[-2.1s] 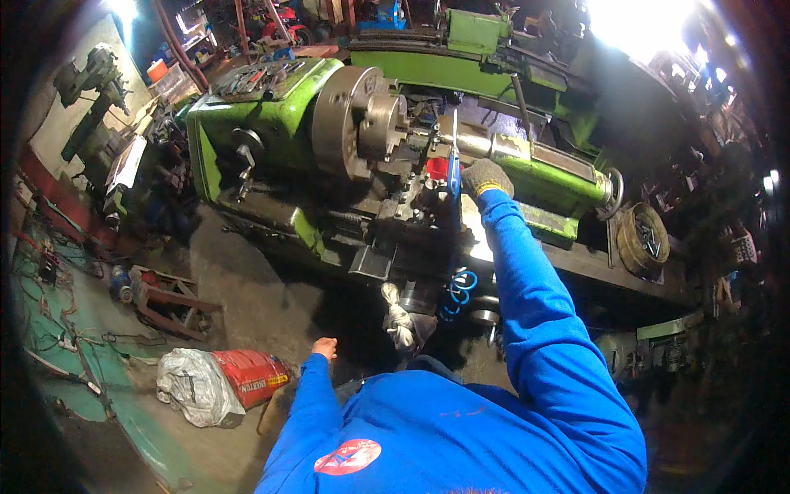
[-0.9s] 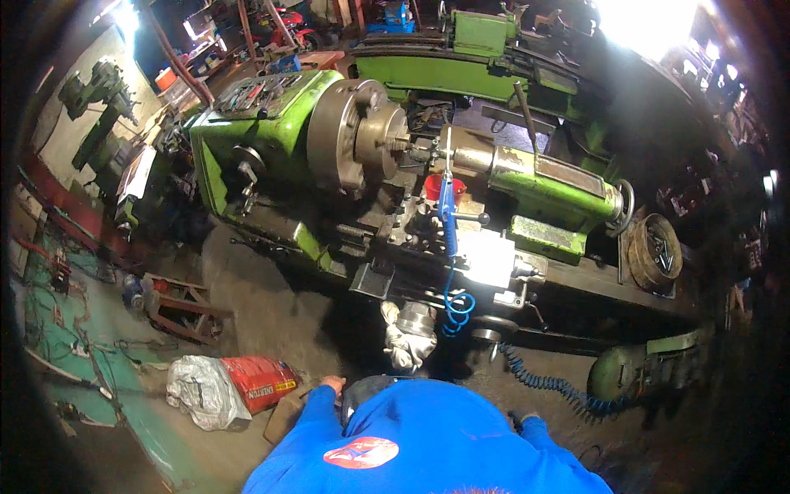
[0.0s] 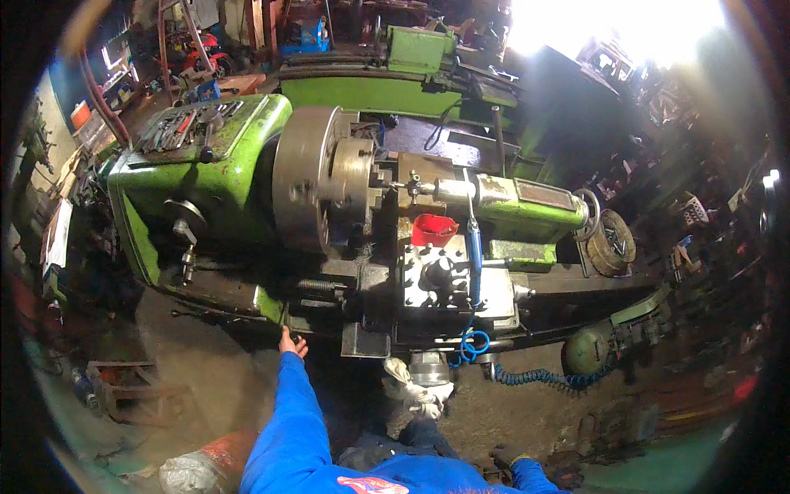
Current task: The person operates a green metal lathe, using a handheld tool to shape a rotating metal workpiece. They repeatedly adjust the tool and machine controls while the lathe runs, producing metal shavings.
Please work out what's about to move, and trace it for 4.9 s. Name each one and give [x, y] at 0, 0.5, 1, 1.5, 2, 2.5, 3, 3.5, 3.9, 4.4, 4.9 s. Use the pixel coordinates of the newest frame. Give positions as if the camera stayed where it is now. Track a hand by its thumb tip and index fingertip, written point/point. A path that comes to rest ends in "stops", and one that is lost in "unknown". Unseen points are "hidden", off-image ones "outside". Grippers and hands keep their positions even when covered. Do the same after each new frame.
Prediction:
small red-handled brush: hidden hidden hidden hidden [423, 230] [423, 230] [443, 222] [428, 226] [450, 220] [403, 167] [391, 170]
left hand: [281, 324]/[291, 332] [296, 353]/[284, 341] [332, 388]/[324, 389] [316, 398]/[310, 398] [359, 280]/[354, 269] [403, 227]/[394, 220] [407, 227]/[403, 219] [407, 229]/[404, 223] [397, 231]/[388, 218] [421, 265]/[406, 249] [412, 269]/[407, 254]
right hand: [489, 452]/[495, 447] [493, 429]/[497, 422] [521, 390]/[525, 386] [504, 231]/[503, 228] [446, 220]/[438, 218] [435, 221]/[431, 220] [452, 221]/[447, 222] [446, 231]/[443, 228] [464, 209]/[463, 210] [414, 150]/[412, 155] [392, 152]/[393, 150]

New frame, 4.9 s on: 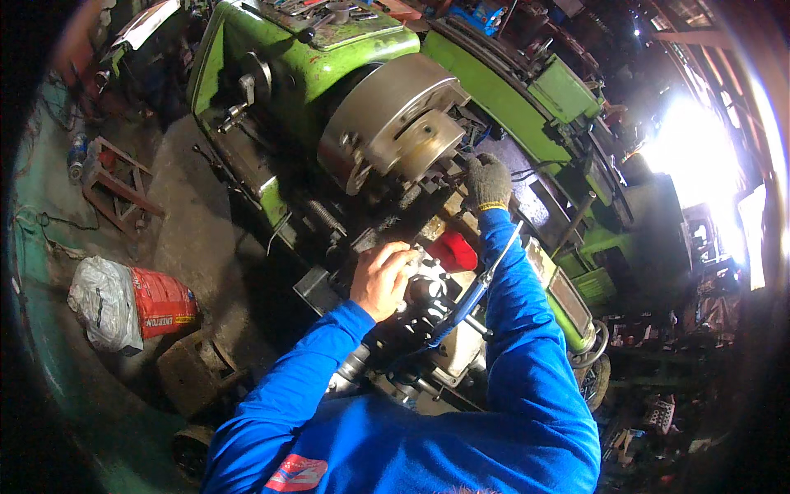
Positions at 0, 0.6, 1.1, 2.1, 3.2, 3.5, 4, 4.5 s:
thin metal lathe control lever with black knob: [273, 238] [273, 238] [273, 238] [274, 241] [281, 222] [273, 235] [273, 243] [274, 244]
left hand: [407, 270]/[414, 255] [406, 275]/[416, 257] [406, 270]/[414, 259] [276, 259]/[259, 253] [284, 228]/[277, 226] [279, 266]/[267, 249] [275, 282]/[261, 265] [276, 276]/[261, 262]
right hand: [473, 159]/[476, 159] [476, 156]/[481, 157] [479, 162]/[482, 161] [462, 192]/[466, 190] [484, 164]/[487, 168] [479, 166]/[482, 174] [461, 180]/[467, 179] [460, 196]/[468, 196]

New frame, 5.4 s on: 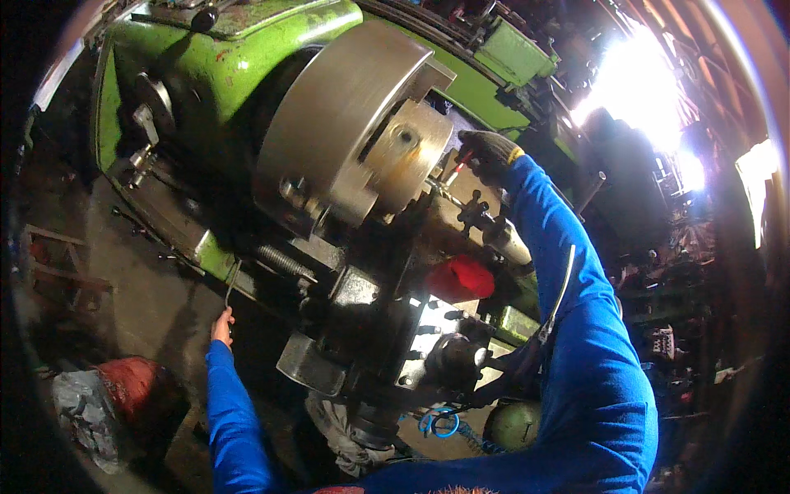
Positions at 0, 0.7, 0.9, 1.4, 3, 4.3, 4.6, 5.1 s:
small red-handled brush: [458, 168] [445, 190] [441, 192] [441, 185] [425, 182] [546, 261] [552, 287] [526, 291]
left hand: [229, 306]/[231, 318] [206, 269]/[229, 278] [203, 270]/[220, 284] [194, 361]/[198, 361] outside [229, 445]/[229, 444] [224, 443]/[225, 443] [225, 447]/[222, 445]
right hand: [471, 161]/[465, 156] [456, 209]/[454, 197] [455, 221]/[457, 212] [458, 193]/[460, 187] [435, 186]/[423, 185] [553, 281]/[556, 275] [553, 311]/[552, 311] [546, 298]/[540, 297]

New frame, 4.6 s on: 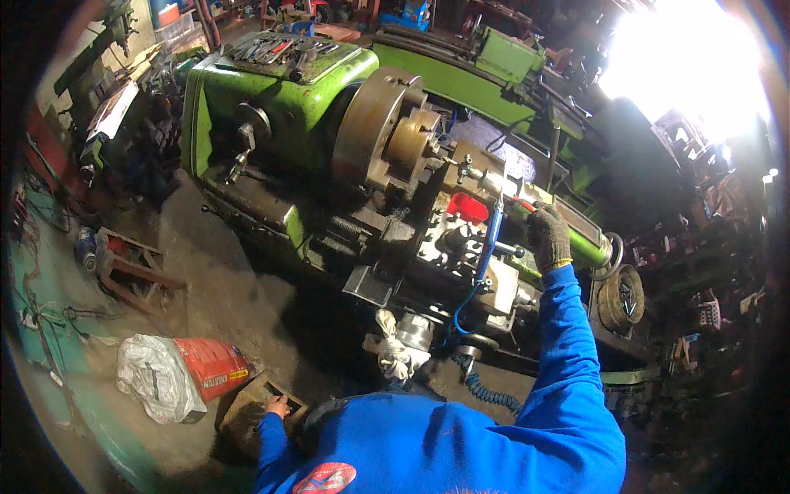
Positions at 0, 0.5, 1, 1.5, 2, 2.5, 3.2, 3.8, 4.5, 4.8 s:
small red-handled brush: [523, 204] [508, 213] [506, 212] [544, 225] [484, 213] [463, 211] hidden hidden hidden hidden
left hand: [285, 396]/[285, 399] [286, 397]/[283, 399] [281, 400]/[275, 399] [284, 370]/[282, 370] [262, 377]/[264, 376] [287, 397]/[286, 398] [291, 388]/[287, 387] [302, 348]/[298, 352] [304, 349]/[301, 354] [308, 348]/[305, 353]
right hand: [529, 221]/[529, 222] [524, 215]/[521, 217] [520, 217]/[516, 214] [550, 241]/[548, 238] [494, 210]/[495, 207] [475, 210]/[475, 205] [508, 206]/[504, 206] [502, 217]/[504, 218] stops

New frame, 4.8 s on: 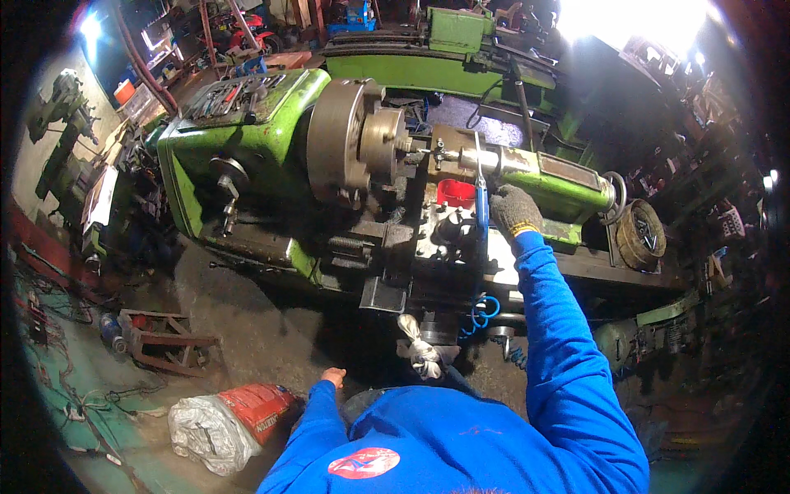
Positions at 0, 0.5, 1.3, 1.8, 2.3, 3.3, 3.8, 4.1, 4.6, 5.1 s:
left hand: [346, 369]/[344, 373] [349, 367]/[345, 371] [315, 305]/[320, 313] [311, 279]/[313, 283] [316, 281]/[312, 280] [362, 341]/[348, 332] [364, 268]/[359, 257] [413, 202]/[409, 190] [434, 201]/[424, 186] [429, 209]/[431, 190]
right hand: [496, 195]/[498, 194] [497, 197]/[498, 195] [495, 200]/[498, 198] [496, 198]/[500, 197] [497, 198]/[502, 197] [501, 194]/[499, 191] [477, 197]/[475, 191] [473, 200]/[468, 194] [467, 197]/[458, 195] [471, 195]/[466, 187]

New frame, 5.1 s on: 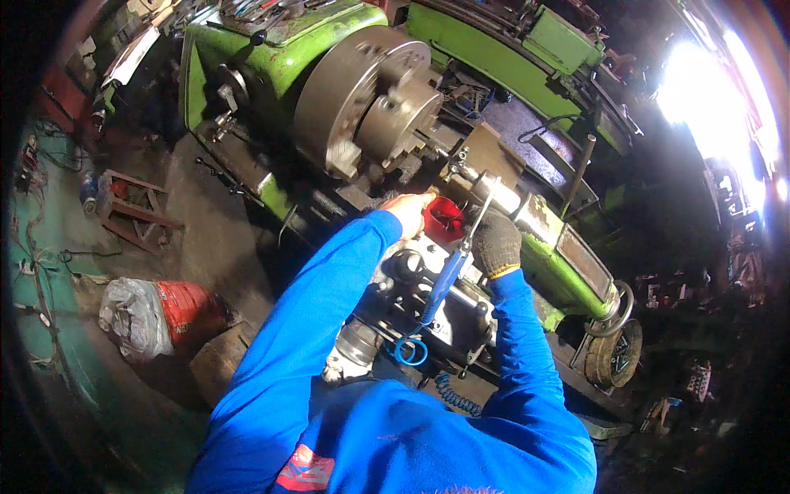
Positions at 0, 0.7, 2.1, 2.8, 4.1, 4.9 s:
small red-handled brush: [453, 222] [456, 221] [493, 190] [443, 138] [442, 132] [445, 126]
left hand: [416, 217]/[431, 196] [411, 216]/[427, 198] [423, 249]/[423, 224] stops
right hand: [468, 228]/[468, 216] [478, 229]/[480, 220] [519, 176]/[521, 168] [456, 127]/[459, 126] [457, 128]/[459, 131] [453, 118]/[460, 122]

